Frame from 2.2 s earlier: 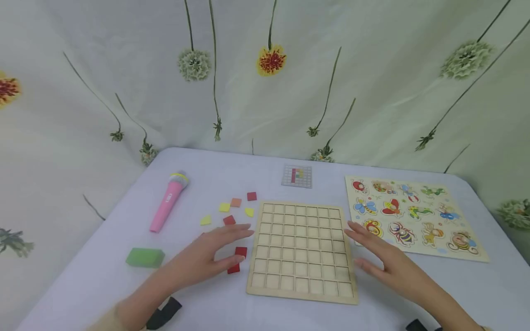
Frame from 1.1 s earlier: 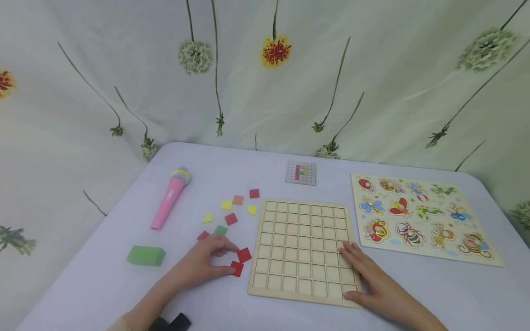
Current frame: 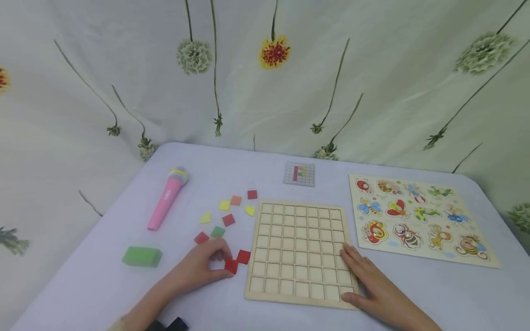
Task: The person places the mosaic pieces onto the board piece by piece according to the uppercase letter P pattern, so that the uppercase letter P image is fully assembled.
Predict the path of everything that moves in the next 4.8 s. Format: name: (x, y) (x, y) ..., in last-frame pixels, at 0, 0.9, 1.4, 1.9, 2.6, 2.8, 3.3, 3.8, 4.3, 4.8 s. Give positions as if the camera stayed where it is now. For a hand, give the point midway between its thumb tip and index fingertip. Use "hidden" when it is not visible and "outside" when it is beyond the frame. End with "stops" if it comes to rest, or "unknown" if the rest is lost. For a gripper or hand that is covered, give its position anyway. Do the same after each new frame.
red square tile: (231, 266) (281, 258) (285, 271) stops
red square tile: (243, 257) (243, 257) (243, 257) (243, 257) (243, 257) (243, 254) (260, 244) (284, 250) (287, 257) (287, 257)
left hand: (223, 267) (271, 252) (277, 265) (276, 266) (233, 254) (233, 254) (250, 243) (274, 247) (277, 253) (258, 235)

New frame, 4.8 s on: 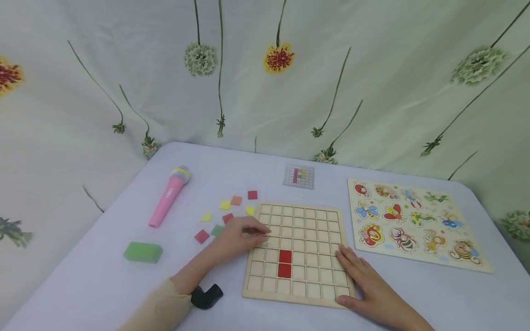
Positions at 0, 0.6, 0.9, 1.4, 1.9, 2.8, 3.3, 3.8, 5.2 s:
red square tile: (228, 218) (229, 218) (229, 217) (231, 218) (232, 219) (232, 218) (282, 231) (286, 243) (286, 244)
left hand: (258, 234) (220, 216) (221, 218) (222, 219) (223, 219) (224, 218) (272, 226) (276, 239) (202, 231)

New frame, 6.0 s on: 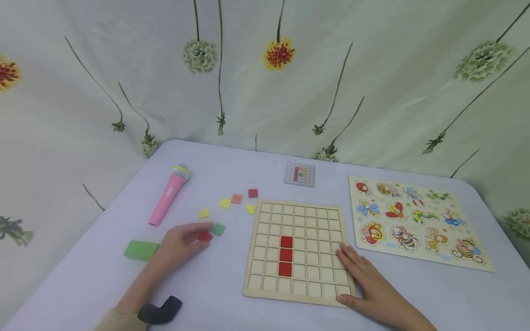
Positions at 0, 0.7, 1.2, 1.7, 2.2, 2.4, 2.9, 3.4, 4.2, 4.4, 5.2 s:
red square tile: (205, 236) (207, 238) (207, 239) (209, 240) (209, 240) (210, 241) (224, 223) (287, 225) (287, 232) stops
left hand: (202, 235) (200, 234) (202, 237) (204, 239) (204, 240) (204, 240) (219, 224) (278, 222) (271, 216) (249, 188) (243, 192)

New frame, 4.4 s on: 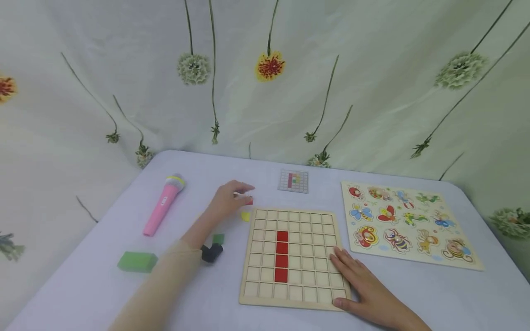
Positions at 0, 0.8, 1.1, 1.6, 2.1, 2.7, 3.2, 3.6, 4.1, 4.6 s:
red square tile: (248, 201) (247, 200) (250, 201) (282, 216) (282, 228) stops
yellow square tile: (220, 211) (220, 211) (220, 211) (220, 211) (220, 211) (220, 211) (220, 211) (219, 209) (302, 224) (306, 238)
left hand: (244, 195) (238, 200) (243, 199) (272, 210) (272, 223) (223, 201) (210, 211) (212, 209) (290, 223) (295, 233)

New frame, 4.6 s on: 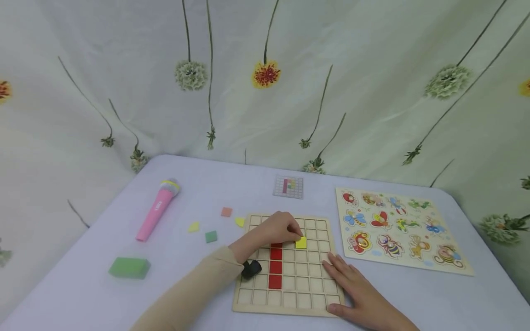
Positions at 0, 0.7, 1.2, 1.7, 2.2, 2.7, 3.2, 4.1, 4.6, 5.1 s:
orange square tile: (226, 211) (226, 212) (226, 212) (268, 217) (287, 228) stops
left hand: (290, 238) (231, 205) (217, 210) (258, 214) (277, 224) (279, 228) (259, 216) (233, 220) (231, 221) (229, 222)

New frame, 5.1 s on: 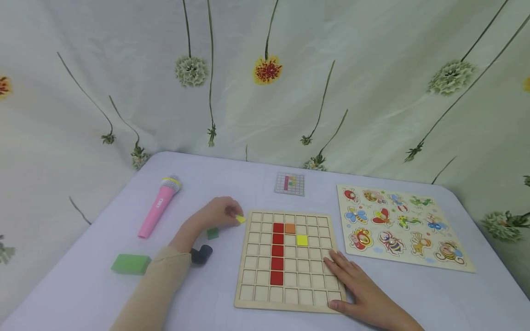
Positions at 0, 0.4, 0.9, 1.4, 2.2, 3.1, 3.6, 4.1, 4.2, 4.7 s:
yellow quarter-circle tile: (240, 219) (239, 219) (238, 219) (238, 219) (279, 211) (301, 230) stops
left hand: (230, 219) (228, 219) (227, 218) (226, 219) (269, 209) (291, 227) (271, 211) (206, 232) stops

